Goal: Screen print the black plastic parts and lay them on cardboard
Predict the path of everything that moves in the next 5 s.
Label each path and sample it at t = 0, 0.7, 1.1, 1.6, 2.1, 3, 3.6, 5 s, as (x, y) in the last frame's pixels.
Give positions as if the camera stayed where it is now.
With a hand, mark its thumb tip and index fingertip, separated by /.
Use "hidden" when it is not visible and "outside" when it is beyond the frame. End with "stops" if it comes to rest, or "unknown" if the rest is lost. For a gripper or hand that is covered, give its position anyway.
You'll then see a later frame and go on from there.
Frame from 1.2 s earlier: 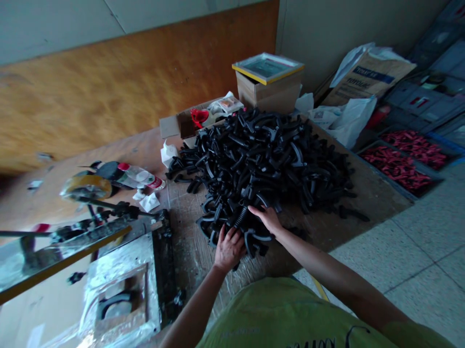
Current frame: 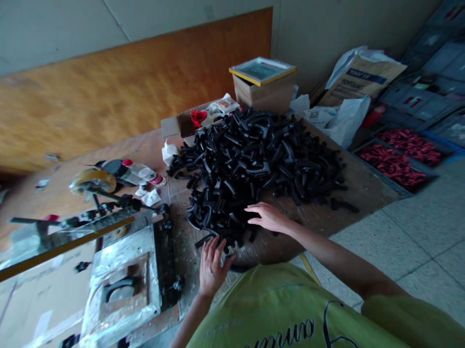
yellow-edged screen printing frame: (58, 244) (58, 244) (58, 244) (58, 244) (58, 244) outside (64, 319) (68, 317)
small wooden squeegee: hidden hidden hidden hidden hidden (3, 280) (61, 291) (79, 320)
left hand: (229, 255)/(225, 241) (230, 254)/(226, 240) (231, 255)/(225, 241) (228, 268)/(219, 252) (143, 303)/(130, 293) outside (63, 335)/(81, 308) (61, 336)/(82, 310)
right hand: (251, 221)/(245, 210) (250, 227)/(244, 205) (303, 221)/(293, 219) (347, 206)/(348, 196) unknown

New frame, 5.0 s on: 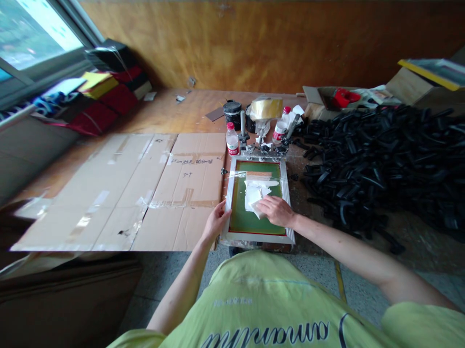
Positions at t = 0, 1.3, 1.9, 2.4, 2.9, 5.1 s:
yellow-edged screen printing frame: (259, 200) (274, 137) (274, 137) (262, 201) (258, 200) (279, 136)
small wooden squeegee: (259, 206) hidden hidden (259, 170) (259, 202) hidden
black plastic handle: hidden (212, 201) (206, 210) stops
left hand: (231, 210)/(228, 201) (222, 203)/(221, 212) (208, 155)/(217, 154) (224, 200)/(226, 196) (229, 208)/(227, 201) unknown
right hand: (261, 206)/(258, 207) (302, 199)/(293, 195) (267, 199)/(259, 194) (294, 173)/(292, 168) (263, 203)/(259, 204) (362, 172)/(363, 178)

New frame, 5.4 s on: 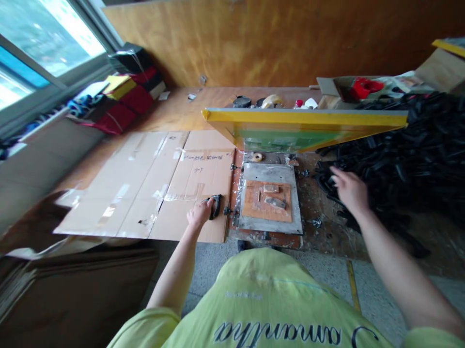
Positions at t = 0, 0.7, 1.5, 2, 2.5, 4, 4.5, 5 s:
yellow-edged screen printing frame: (294, 129) (272, 192) (268, 194) (269, 195) (290, 130) (290, 130) (268, 195) (267, 195)
small wooden squeegee: hidden (270, 159) (269, 193) (269, 164) hidden hidden (268, 172) (269, 202)
black plastic handle: (331, 176) hidden hidden hidden (269, 195) hidden (203, 208) (203, 208)
left hand: (213, 199)/(210, 208) (225, 183)/(235, 186) (239, 203)/(238, 197) (235, 196)/(235, 190) (222, 146)/(235, 147) (214, 127)/(233, 130) (239, 205)/(233, 194) (239, 205)/(235, 197)
right hand: (335, 179)/(331, 170) (303, 178)/(298, 178) (273, 198)/(268, 199) (272, 166)/(271, 151) (276, 196)/(279, 195) (277, 199)/(267, 194) (292, 172)/(293, 158) (275, 202)/(270, 204)

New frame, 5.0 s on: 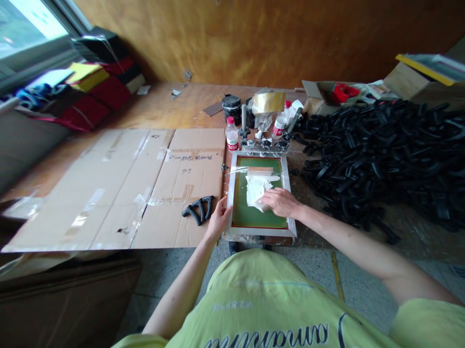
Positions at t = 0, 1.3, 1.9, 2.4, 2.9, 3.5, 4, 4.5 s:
yellow-edged screen printing frame: (260, 194) (286, 125) (286, 125) (286, 125) (267, 191) (260, 194) (261, 194) hidden
small wooden squeegee: (262, 202) hidden hidden hidden (263, 157) (261, 200) (263, 191) (267, 132)
black plastic handle: hidden (251, 192) hidden hidden (186, 214) stops
left hand: (232, 207)/(227, 198) (253, 199)/(258, 206) unknown
right hand: (268, 201)/(263, 204) (256, 199)/(258, 198) (340, 184)/(341, 187) (280, 195)/(272, 190) unknown

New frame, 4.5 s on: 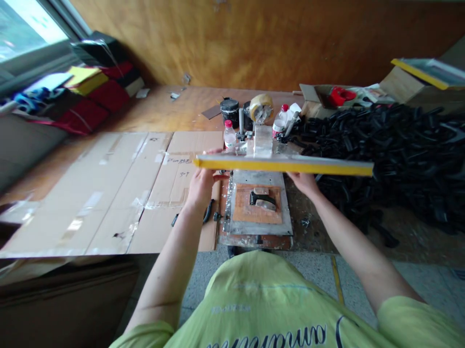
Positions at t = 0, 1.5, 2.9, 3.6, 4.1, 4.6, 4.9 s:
yellow-edged screen printing frame: hidden (289, 143) (289, 143) (289, 143) (289, 143) (263, 189) (260, 199)
black plastic handle: (209, 210) (209, 210) (179, 141) (181, 137) stops
black plastic handle: (201, 211) (201, 211) (171, 140) (175, 137) stops
black plastic handle: (192, 215) (192, 215) (163, 138) (169, 137) stops
black plastic handle: (175, 220) (175, 220) (151, 135) (163, 138) stops
black plastic handle: (262, 199) hidden (152, 144) (155, 139) stops

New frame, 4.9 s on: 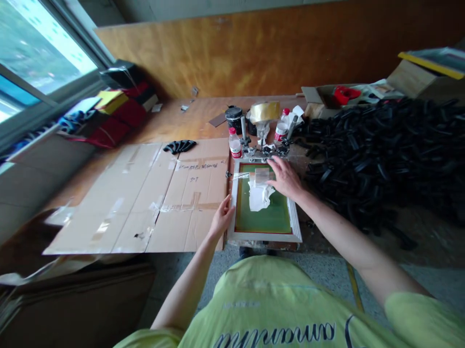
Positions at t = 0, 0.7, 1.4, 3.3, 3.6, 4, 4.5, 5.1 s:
yellow-edged screen printing frame: (265, 201) (264, 201) (280, 150) (265, 197) (262, 200) (262, 200) (263, 200) (270, 139)
small wooden squeegee: (262, 177) (260, 201) (258, 136) (258, 136) (257, 179) (263, 203) (255, 182) hidden
left hand: (236, 207)/(229, 197) (236, 207)/(232, 201) (212, 151)/(229, 154) (222, 192)/(230, 195) (236, 211)/(230, 202) (235, 211)/(233, 207) (234, 209)/(230, 202) (222, 162)/(232, 164)
right hand: (269, 178)/(269, 163) (265, 202)/(262, 204) (279, 181)/(284, 185) (293, 186)/(289, 190) (266, 181)/(264, 169) (270, 205)/(268, 208) (262, 187)/(256, 176) (270, 200)/(273, 200)

